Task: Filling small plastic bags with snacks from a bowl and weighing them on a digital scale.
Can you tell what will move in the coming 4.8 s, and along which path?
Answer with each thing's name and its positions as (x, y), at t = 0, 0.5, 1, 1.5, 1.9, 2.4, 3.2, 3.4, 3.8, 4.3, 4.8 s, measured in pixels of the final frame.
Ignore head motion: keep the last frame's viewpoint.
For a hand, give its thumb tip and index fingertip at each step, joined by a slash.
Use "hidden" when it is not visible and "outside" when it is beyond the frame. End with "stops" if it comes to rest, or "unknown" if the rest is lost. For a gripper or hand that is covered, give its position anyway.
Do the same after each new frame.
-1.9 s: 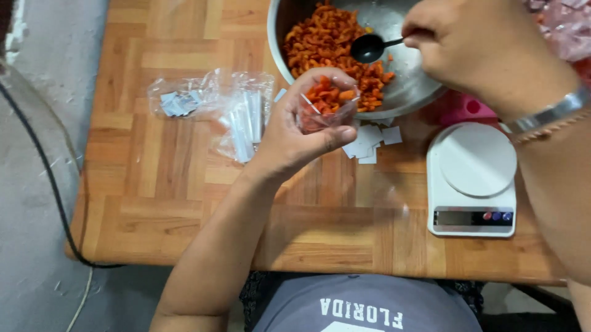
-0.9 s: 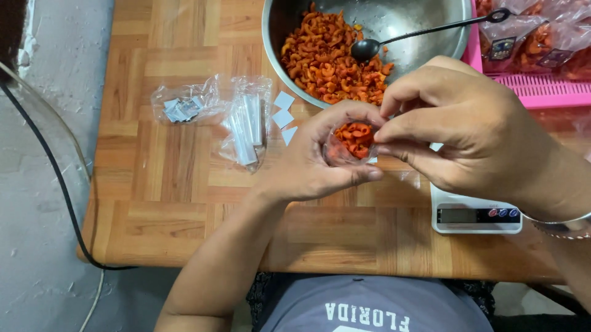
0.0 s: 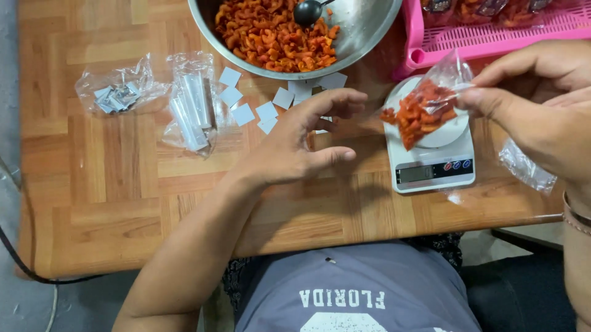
small clear plastic bag of orange snacks: (425, 105) (443, 103) (445, 104) (445, 104) (444, 100) (347, 126) (337, 103) (335, 103) (335, 103) (329, 99) (328, 96)
black long-handled spoon: (323, 4) (323, 4) (323, 4) (323, 4) (323, 4) (323, 4) outside outside outside outside (374, 41)
left hand: (353, 153)/(365, 100) (345, 158)/(356, 133) (341, 158)/(354, 136) (342, 158)/(354, 137) (344, 157)/(358, 131) (356, 156)/(368, 100) (335, 122)/(340, 71) (334, 122)/(339, 73) (332, 119)/(338, 72) (330, 116)/(332, 68) (328, 113)/(329, 66)
right hand: (462, 87)/(475, 82) (480, 91)/(493, 78) (496, 84)/(505, 79) (492, 99)/(496, 89) (480, 89)/(489, 84) (374, 98)/(370, 107) outside outside outside/(328, 5) outside (390, 52)/(393, 41)

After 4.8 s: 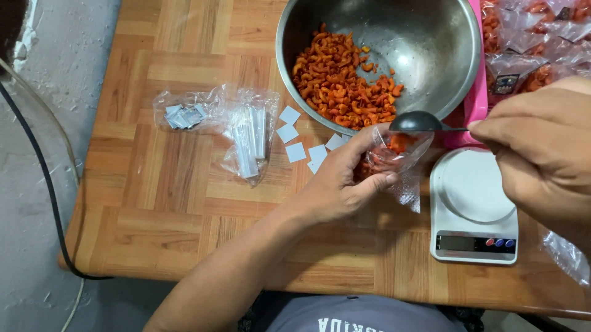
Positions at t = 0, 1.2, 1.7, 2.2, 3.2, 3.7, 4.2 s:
small clear plastic bag of orange snacks: (390, 157) (402, 179) (402, 181) (401, 186) (398, 241) (391, 257) (394, 264)
black long-handled spoon: (458, 129) (398, 67) (421, 71) stops
left hand: (392, 176)/(399, 132) (385, 208)/(419, 160) (386, 209)/(422, 160) (406, 210)/(423, 175) (425, 252)/(438, 253) (410, 251)/(399, 250) (387, 255)/(397, 257)
right hand: (468, 138)/(471, 128) (403, 70)/(404, 54) (448, 143)/(439, 112) (410, 209)/(413, 179) (408, 268)/(444, 210) (392, 269)/(392, 256) (378, 271)/(388, 267)

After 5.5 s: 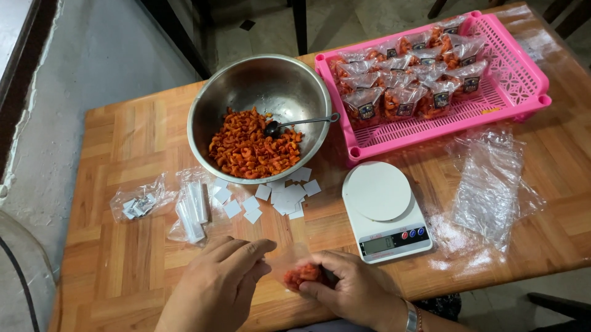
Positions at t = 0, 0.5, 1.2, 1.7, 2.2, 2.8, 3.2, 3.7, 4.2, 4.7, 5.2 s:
left hand: (262, 262)/(272, 247) (288, 291)/(286, 239) (305, 256)/(303, 262) (295, 244)/(291, 255) (300, 240)/(291, 243) (307, 230)/(289, 223) (288, 252)/(289, 225) (279, 233)/(283, 230) (293, 235)/(287, 212) (290, 237)/(288, 223) (281, 228)/(287, 228)
right hand: (298, 285)/(293, 267) (299, 287)/(295, 269) (301, 289)/(298, 272) (300, 289)/(292, 272) (301, 288)/(295, 265) (303, 282)/(299, 275) (307, 281)/(300, 266) (307, 244)/(300, 239) (313, 234)/(306, 216) (306, 249)/(301, 219) (307, 243)/(298, 222)

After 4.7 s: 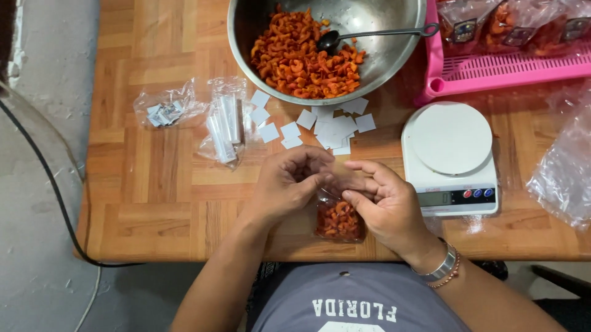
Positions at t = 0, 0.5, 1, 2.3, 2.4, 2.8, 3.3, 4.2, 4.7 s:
left hand: (335, 178)/(334, 162) (329, 166)/(335, 167) (316, 158)/(327, 158) (332, 178)/(336, 167) (332, 177)/(342, 173) (337, 183)/(343, 153) (329, 185)/(341, 162) (328, 190)/(333, 131) (333, 204)/(338, 193)
right hand: (347, 193)/(347, 159) (353, 187)/(347, 162) (350, 192)/(340, 186) (355, 191)/(342, 185) (354, 190)/(341, 183) (353, 193)/(339, 187) (358, 190)/(355, 162) (345, 187)/(342, 164) (356, 184)/(348, 190)

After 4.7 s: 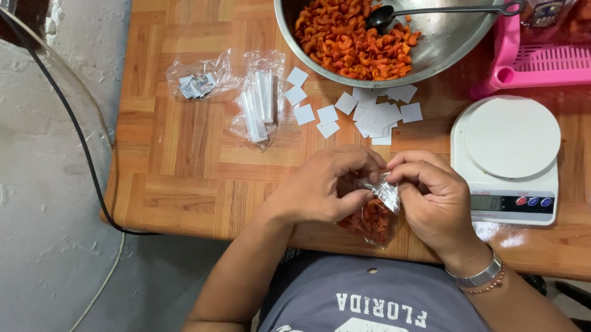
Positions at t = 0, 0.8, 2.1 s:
small clear plastic bag of orange snacks: (371, 210) (369, 209) (356, 223)
left hand: (374, 195)/(380, 183) (378, 177)/(381, 169) (351, 200)/(356, 197)
right hand: (397, 175)/(389, 181) (382, 189)/(395, 165) (373, 210)/(373, 191)

